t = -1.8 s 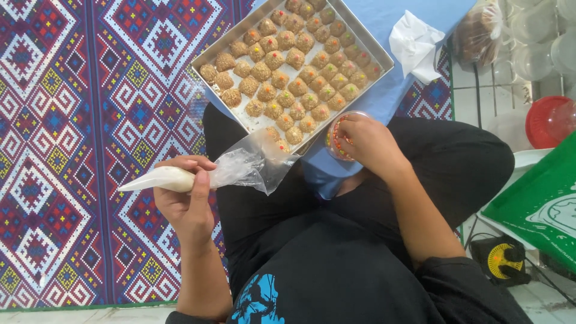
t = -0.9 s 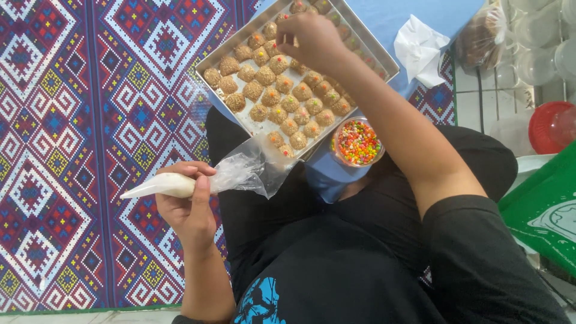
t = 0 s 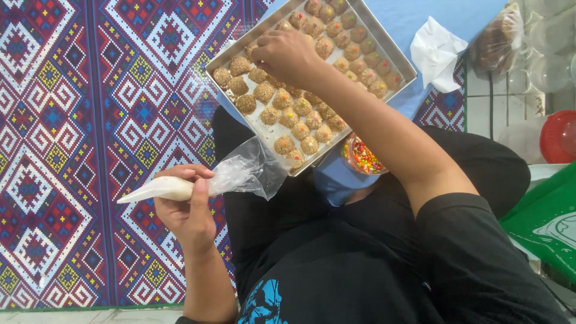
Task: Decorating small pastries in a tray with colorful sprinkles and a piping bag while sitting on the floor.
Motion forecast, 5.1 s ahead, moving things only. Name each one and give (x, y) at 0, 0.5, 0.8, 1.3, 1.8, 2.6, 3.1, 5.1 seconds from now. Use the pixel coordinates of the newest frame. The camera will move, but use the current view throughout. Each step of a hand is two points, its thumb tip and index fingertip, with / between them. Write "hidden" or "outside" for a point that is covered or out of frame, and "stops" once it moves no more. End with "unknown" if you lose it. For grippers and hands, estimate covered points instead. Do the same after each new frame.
clear piping bag with white icing: (184, 188) (186, 188) (186, 189) (194, 195) (201, 207) (203, 221) (231, 213) (253, 222)
green tote bag with white print: (549, 223) (549, 223) (549, 223) (549, 223) (549, 223) (549, 223) (566, 218) hidden
left hand: (200, 179)/(192, 175) (202, 179)/(194, 175) (203, 180)/(193, 176) (212, 183)/(203, 181) (215, 190)/(206, 191) (218, 205)/(208, 207) (247, 201)/(241, 202) (270, 212)/(265, 213)
right hand: (259, 59)/(259, 63) (263, 60)/(264, 68) (261, 62)/(264, 68) (324, 100)/(318, 92) (396, 127)/(397, 118) (548, 157)/outside (536, 186)/outside unknown

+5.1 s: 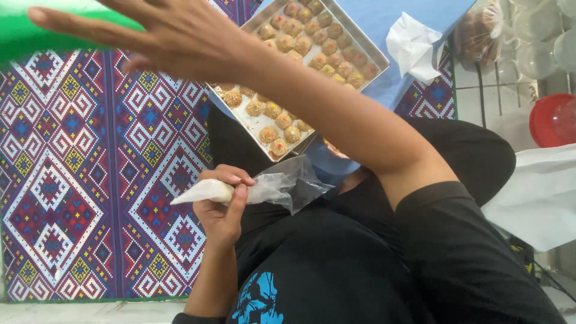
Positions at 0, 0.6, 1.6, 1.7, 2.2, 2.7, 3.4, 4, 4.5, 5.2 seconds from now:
clear piping bag with white icing: (225, 191) (281, 194) (381, 166) (398, 156) (419, 134) (413, 141) (336, 175) (308, 191) (299, 169) (287, 25)
green tote bag with white print: hidden (101, 87) (101, 87) (101, 87) (79, 87) hidden hidden hidden hidden hidden
left hand: (242, 183)/(236, 183) (303, 195)/(300, 184) (155, 102)/(146, 88) (162, 109)/(158, 101) (122, 120)/(108, 121) unknown

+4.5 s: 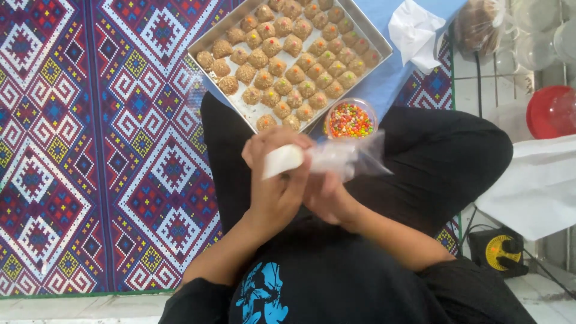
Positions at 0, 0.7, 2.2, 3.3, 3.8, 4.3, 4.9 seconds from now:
clear piping bag with white icing: (295, 158) (281, 4) outside (278, 2) (258, 5) (260, 4) (263, 5)
left hand: (308, 157)/(305, 149) (264, 131)/(247, 107) (258, 136)/(232, 114) stops
right hand: (310, 162)/(283, 152) outside outside/(251, 9) outside/(245, 12) outside/(237, 25) outside/(235, 21) outside/(230, 16)

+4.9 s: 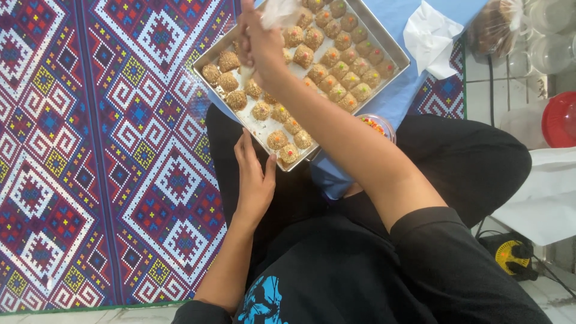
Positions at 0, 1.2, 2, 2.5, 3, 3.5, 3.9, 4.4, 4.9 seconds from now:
clear piping bag with white icing: (276, 15) (264, 23) (242, 15) (253, 21) (258, 18) (242, 16) (242, 17) (256, 21) (255, 21)
right hand: (245, 3)/(241, 28) (241, 0)/(235, 23) (217, 3)/(216, 28) outside/(230, 12) outside/(244, 3) outside/(229, 8) outside/(227, 10) outside outside

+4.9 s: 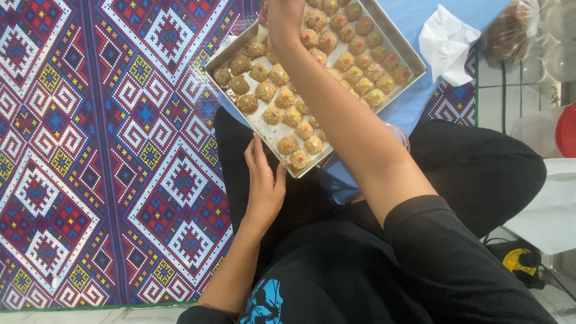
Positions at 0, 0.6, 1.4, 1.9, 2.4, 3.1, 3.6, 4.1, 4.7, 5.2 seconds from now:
clear piping bag with white icing: (268, 22) (258, 25) (241, 20) (245, 20) (224, 154) (281, 215) (284, 211) (284, 202) (266, 205) (267, 205)
left hand: (283, 160)/(254, 134) (282, 160)/(255, 134) (285, 159)/(257, 133) (286, 159)/(258, 133) (246, 198)/(198, 166) (299, 224)/(287, 196) (291, 213)/(292, 210) (293, 201)/(293, 198) (272, 205)/(276, 201) (273, 209)/(279, 203)
right hand: outside outside/(257, 1) outside/(225, 22) outside/(230, 13) (214, 129)/(205, 144) (289, 191)/(274, 197) (404, 188)/(395, 187) (373, 137)/(369, 135) (331, 73)/(333, 81) (255, 29)/(255, 28)

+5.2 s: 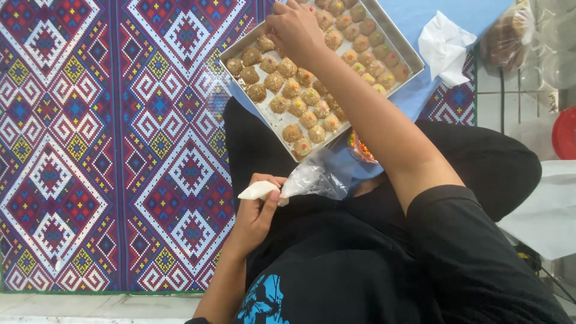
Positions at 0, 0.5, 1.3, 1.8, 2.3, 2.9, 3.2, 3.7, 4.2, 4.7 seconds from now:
clear piping bag with white icing: (270, 188) (269, 187) (268, 189) (283, 188) (281, 193) (267, 195) (257, 194) stops
left hand: (276, 191)/(282, 188) (275, 189)/(280, 186) (275, 191)/(279, 186) (306, 196)/(293, 189) (305, 198)/(292, 194) (291, 198)/(277, 193) (278, 194)/(266, 190) (280, 194)/(267, 192) (281, 194)/(268, 192) (277, 194)/(268, 187)
right hand: (267, 33)/(267, 31) (270, 36)/(271, 38) (308, 61)/(320, 61) (366, 148)/(364, 142) (371, 143)/(367, 138) (378, 142)/(378, 130) (381, 139)/(375, 133) (365, 136)/(363, 131) (364, 135)/(362, 132) (370, 137)/(369, 136)

